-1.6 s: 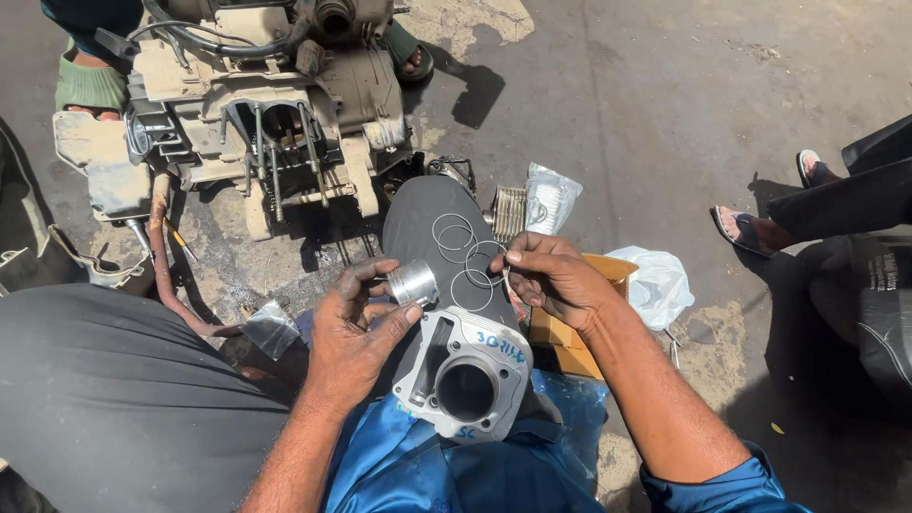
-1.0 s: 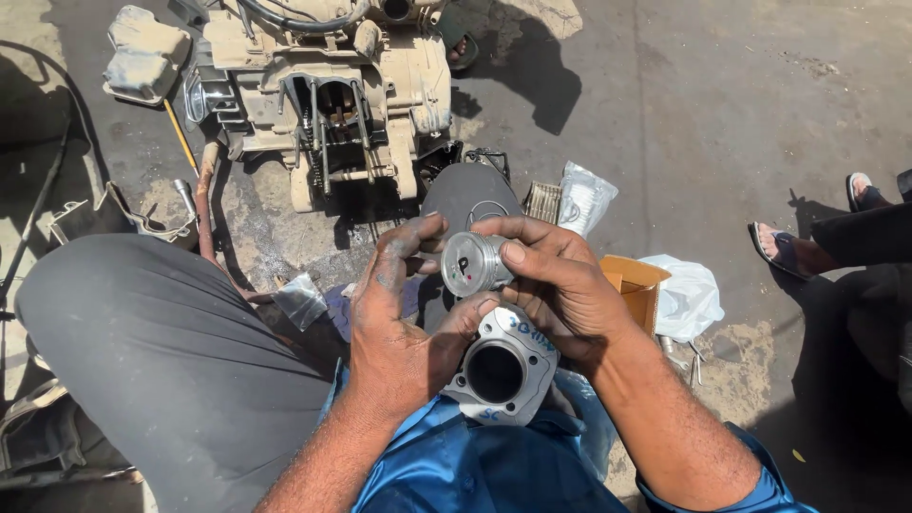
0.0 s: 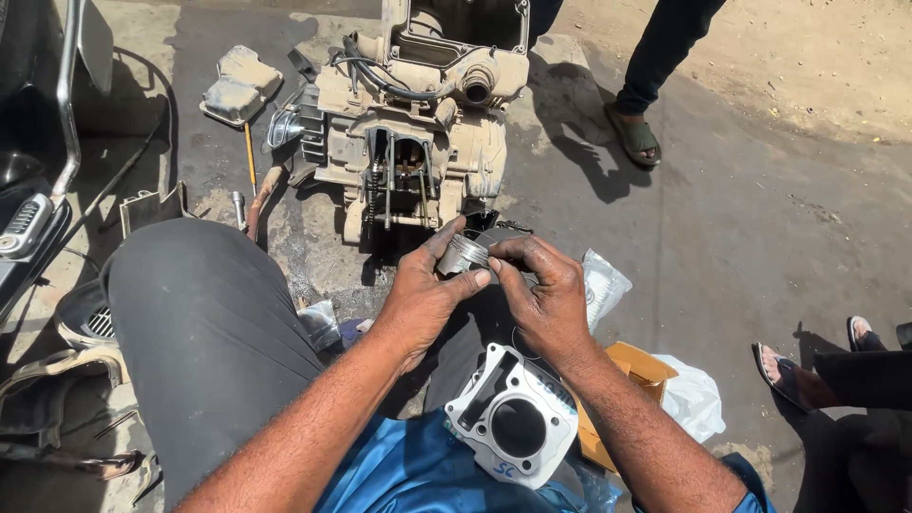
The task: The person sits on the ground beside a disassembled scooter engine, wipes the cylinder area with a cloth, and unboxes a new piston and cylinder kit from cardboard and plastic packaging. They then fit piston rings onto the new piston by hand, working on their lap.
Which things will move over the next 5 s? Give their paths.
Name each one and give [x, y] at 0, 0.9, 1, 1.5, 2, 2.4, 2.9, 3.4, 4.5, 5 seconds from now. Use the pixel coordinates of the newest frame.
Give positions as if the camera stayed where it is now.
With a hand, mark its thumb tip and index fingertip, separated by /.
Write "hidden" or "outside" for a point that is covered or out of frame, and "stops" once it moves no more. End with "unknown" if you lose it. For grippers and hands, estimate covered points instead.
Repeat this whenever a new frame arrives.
silver piston: [463, 258] [475, 271] [473, 270] [478, 273] [479, 275] [481, 278] [479, 277] [475, 277] [465, 281] [465, 288]
thin metal piston ring: [484, 255] [499, 279] [498, 278] [493, 271] [494, 272] [496, 275] [484, 270] [479, 269] [465, 271] [467, 277]
left hand: [484, 273]/[461, 224] [479, 295]/[470, 246] [480, 297]/[472, 248] [485, 302]/[475, 253] [486, 304]/[479, 256] [487, 304]/[481, 259] [467, 276]/[478, 258] [459, 269]/[475, 258] [435, 265]/[481, 258] [432, 265]/[490, 265]
right hand: [492, 267]/[489, 258] [499, 289]/[508, 277] [501, 291]/[506, 278] [509, 310]/[504, 295] [508, 311]/[502, 292] [510, 316]/[504, 295] [509, 302]/[510, 290] [499, 291]/[502, 278] [477, 320]/[488, 283] [482, 319]/[483, 292]

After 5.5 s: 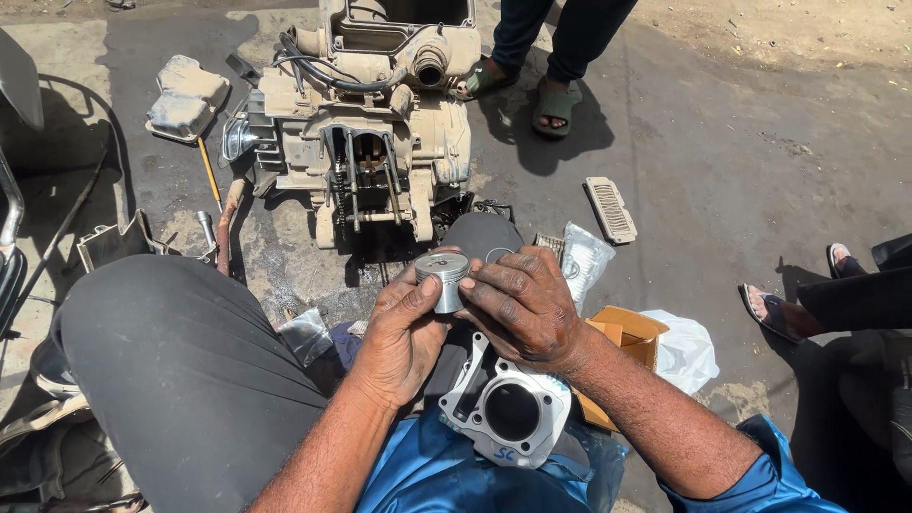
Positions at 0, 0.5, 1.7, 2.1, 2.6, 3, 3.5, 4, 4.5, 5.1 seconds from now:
silver piston: [443, 281] [450, 279] [434, 274] [439, 287] [459, 287] [468, 295] [475, 306] [474, 304] [456, 291] [455, 305]
thin metal piston ring: [515, 319] [515, 319] [515, 319] [515, 319] [515, 319] [515, 319] [515, 319] [515, 319] [515, 319] [524, 287]
left hand: [431, 277]/[455, 255] [431, 276]/[461, 255] [447, 299]/[437, 229] [444, 317]/[439, 227] [422, 277]/[470, 251] [446, 275]/[472, 282] [456, 279]/[467, 293] [457, 282]/[461, 295] [440, 281]/[452, 274] [430, 298]/[449, 285]
right hand: [462, 314]/[459, 292] [471, 298]/[471, 276] [456, 295]/[463, 259] [454, 314]/[466, 247] [454, 348]/[454, 273] [506, 288]/[491, 251] [490, 312]/[471, 286] [492, 324]/[472, 275] [575, 269]/[573, 241] [531, 296]/[538, 300]

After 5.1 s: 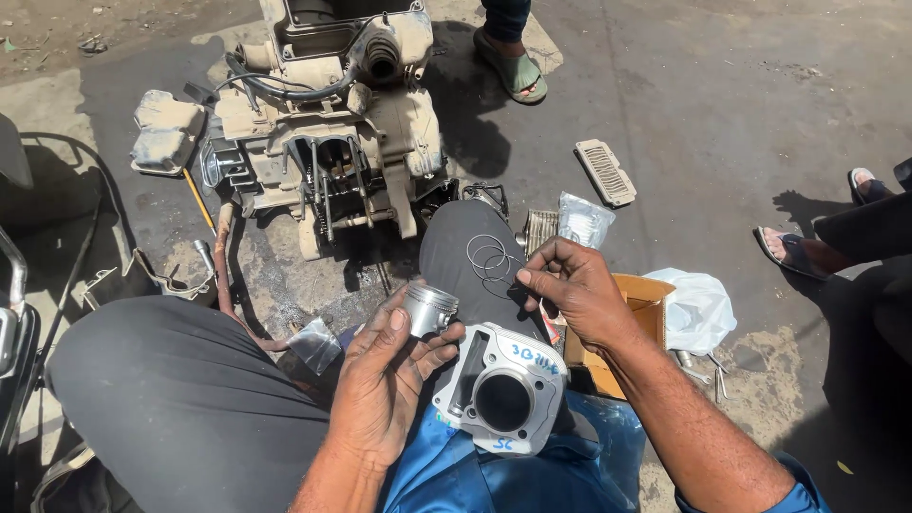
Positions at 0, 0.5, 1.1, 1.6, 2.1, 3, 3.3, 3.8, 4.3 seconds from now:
silver piston: [428, 309] [423, 325] [430, 318] [433, 317] [432, 321] [434, 320] [436, 320] [410, 259] [390, 266]
thin metal piston ring: [504, 276] [432, 296] [456, 287] [426, 308] [419, 311] [420, 311] [421, 311] [414, 256] [385, 258]
left hand: [397, 308]/[422, 288] [403, 335]/[420, 303] [422, 336]/[415, 288] [451, 349]/[410, 290] [467, 358]/[411, 296] [468, 359]/[416, 299] [465, 358]/[417, 298] [415, 282]/[397, 232] [371, 256]/[382, 240]
right hand: [513, 284]/[522, 287] [456, 320]/[457, 308] [490, 279]/[480, 268] [466, 308]/[465, 297] [474, 333]/[462, 316] [464, 335]/[456, 318] [466, 332]/[458, 316] [436, 282]/[440, 263] [408, 297]/[418, 261]

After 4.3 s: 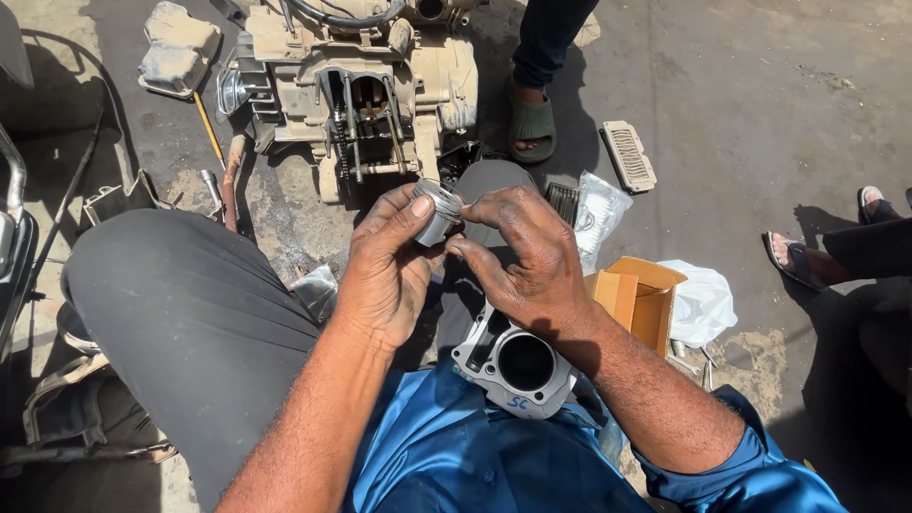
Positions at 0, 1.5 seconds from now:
silver piston: [435, 214] [454, 233]
thin metal piston ring: [442, 201] [456, 220]
left hand: [417, 200]/[425, 187] [446, 223]/[469, 212]
right hand: [451, 248]/[467, 212] [465, 282]/[490, 233]

